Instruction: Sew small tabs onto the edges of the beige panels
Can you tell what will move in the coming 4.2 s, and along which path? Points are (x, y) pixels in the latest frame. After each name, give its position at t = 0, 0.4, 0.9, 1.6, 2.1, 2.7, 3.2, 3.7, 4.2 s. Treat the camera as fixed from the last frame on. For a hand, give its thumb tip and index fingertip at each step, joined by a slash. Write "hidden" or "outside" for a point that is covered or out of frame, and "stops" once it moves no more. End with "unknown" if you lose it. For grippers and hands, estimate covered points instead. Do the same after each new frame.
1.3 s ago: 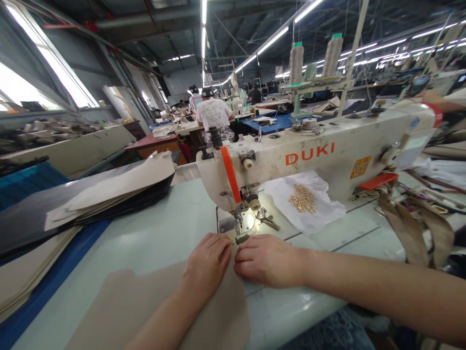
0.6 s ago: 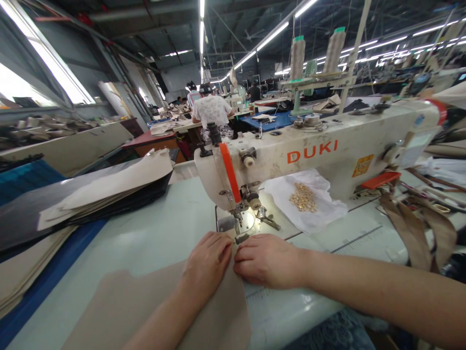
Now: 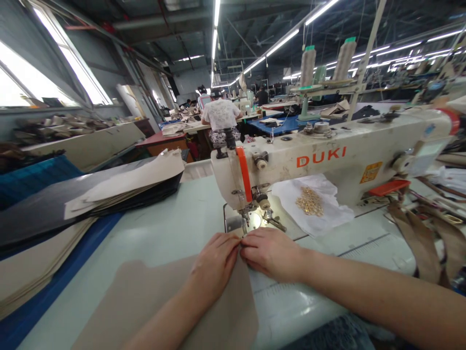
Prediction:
beige panel: (173, 311) (177, 299) (191, 272) (193, 267) (189, 275) (186, 279) (188, 277) (188, 278) (170, 314)
small beige tab: (240, 243) (244, 239) (247, 222) (248, 221) (248, 223) (248, 224) (248, 224) (247, 224) (239, 239)
left hand: (238, 247)/(244, 245) (241, 242)/(248, 240) (246, 227)/(251, 226) (245, 225)/(250, 224) (244, 230)/(249, 222) (246, 230)/(250, 225) (245, 228)/(249, 223) (246, 229)/(249, 224) (233, 249)/(240, 239)
right hand: (243, 261)/(247, 258) (248, 254)/(250, 252) (252, 239)/(254, 239) (252, 237)/(253, 236) (254, 238)/(254, 238) (253, 242)/(253, 241) (253, 239)/(253, 239) (253, 240)/(253, 240) (253, 245)/(253, 249)

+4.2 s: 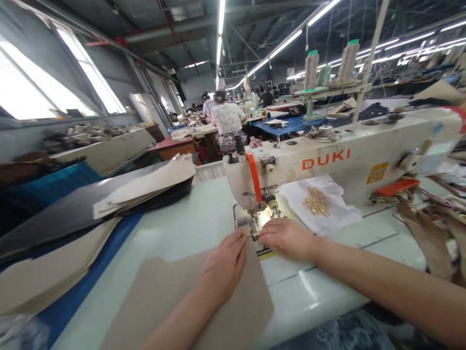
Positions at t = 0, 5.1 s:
beige panel: (191, 301) (151, 179)
beige panel: (55, 264) (191, 349)
left hand: (244, 246)/(250, 237) outside
right hand: (263, 242)/(263, 246) outside/(185, 330)

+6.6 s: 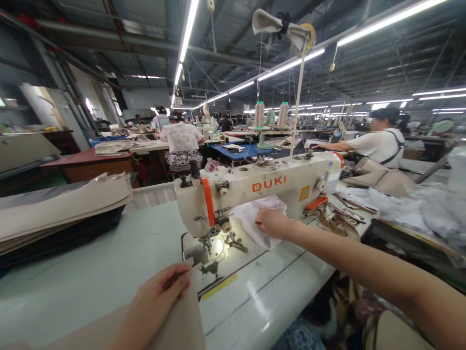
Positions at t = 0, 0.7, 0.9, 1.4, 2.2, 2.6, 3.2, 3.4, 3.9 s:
beige panel: (124, 326) (128, 324) (136, 323) outside outside stops
small beige tab: (189, 263) (193, 261) (192, 261) (193, 267) (191, 273) stops
small gold metal ring: hidden hidden hidden (237, 244) (194, 273) stops
right hand: (261, 225)/(260, 229) (261, 224)/(259, 228) (259, 222)/(257, 226) (239, 247)/(239, 243) (192, 271)/(198, 266) (193, 268)/(194, 270) (196, 266)/(196, 271) stops

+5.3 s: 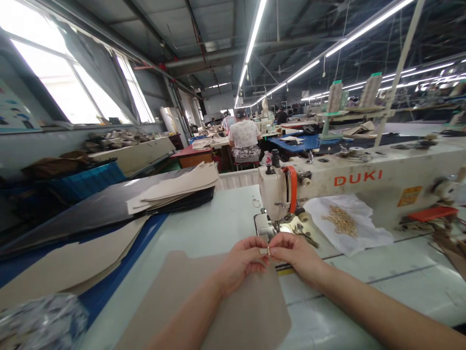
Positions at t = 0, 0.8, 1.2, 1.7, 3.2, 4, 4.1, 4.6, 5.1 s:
beige panel: (202, 299) (202, 299) (202, 299) (202, 299) (208, 304) stops
small beige tab: (265, 252) (267, 250) (269, 248) (270, 248) (267, 253) (271, 252) (271, 252) (273, 249) (275, 253)
left hand: (273, 253)/(268, 250) (266, 253)/(263, 253) (269, 251)/(265, 249) (270, 250)/(265, 248) (265, 264)/(268, 245) (268, 255)/(272, 257) (269, 255)/(272, 258) stops
right hand: (268, 252)/(273, 250) (274, 253)/(273, 257) (276, 248)/(277, 254) (274, 249)/(275, 248) (280, 256)/(277, 259) (275, 254)/(277, 259) (275, 255)/(277, 259) unknown

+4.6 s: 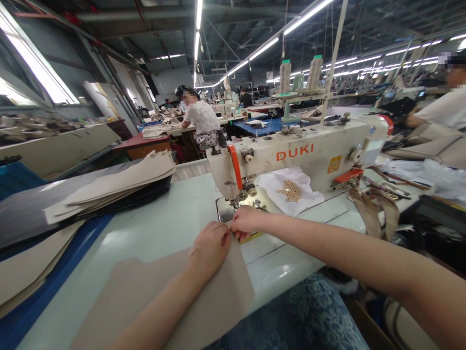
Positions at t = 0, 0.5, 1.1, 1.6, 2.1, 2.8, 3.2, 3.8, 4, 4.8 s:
beige panel: (167, 297) (170, 293) (173, 290) (170, 287) (172, 283) (172, 280) (173, 284) (172, 288) (171, 286) (188, 252)
small beige tab: (229, 228) (232, 231) (234, 234) (232, 235) (233, 234) (233, 235) (233, 232) (232, 232) (233, 231) (238, 212)
left hand: (226, 234)/(230, 241) (227, 233)/(230, 239) (228, 233)/(231, 240) (228, 233)/(230, 240) (230, 232)/(232, 238) (230, 230)/(233, 236) (230, 231)/(233, 236) (229, 233)/(235, 235) (229, 232)/(235, 233) (236, 215)/(241, 215)

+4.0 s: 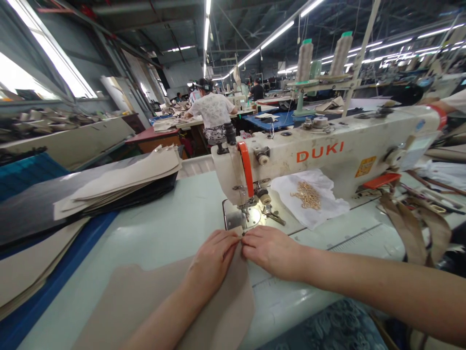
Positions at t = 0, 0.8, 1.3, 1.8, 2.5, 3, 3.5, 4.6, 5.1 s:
beige panel: (169, 306) (189, 264) (190, 260) (192, 267) (191, 263) (192, 259) (194, 263) (92, 345) (115, 180)
small beige tab: (241, 240) (246, 217) (247, 216) (248, 218) (247, 220) (246, 217) (247, 219) (214, 258) hidden
left hand: (237, 243)/(243, 243) (245, 221)/(250, 221) (244, 219)/(249, 219) (243, 223)/(248, 219) (243, 225)/(248, 220) (244, 221)/(248, 218) (245, 222)/(248, 218) outside/(113, 332) (143, 176)/(136, 171)
right hand: (246, 258)/(248, 256) (252, 233)/(252, 233) (252, 231)/(253, 231) (253, 234)/(253, 232) (252, 238)/(254, 238) (251, 236)/(253, 235) (252, 236)/(253, 235) (250, 255)/(246, 257) (249, 244)/(242, 251)

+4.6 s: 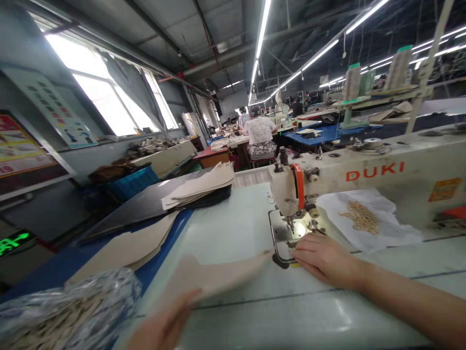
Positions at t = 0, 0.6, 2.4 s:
beige panel: (200, 284) (197, 185) (189, 193)
beige panel: (127, 248) (127, 248) (251, 281)
left hand: (184, 308)/(203, 285) (212, 183)/(208, 179) unknown
right hand: (299, 259)/(294, 260) (297, 248)/(290, 254) (280, 280)/(268, 262)

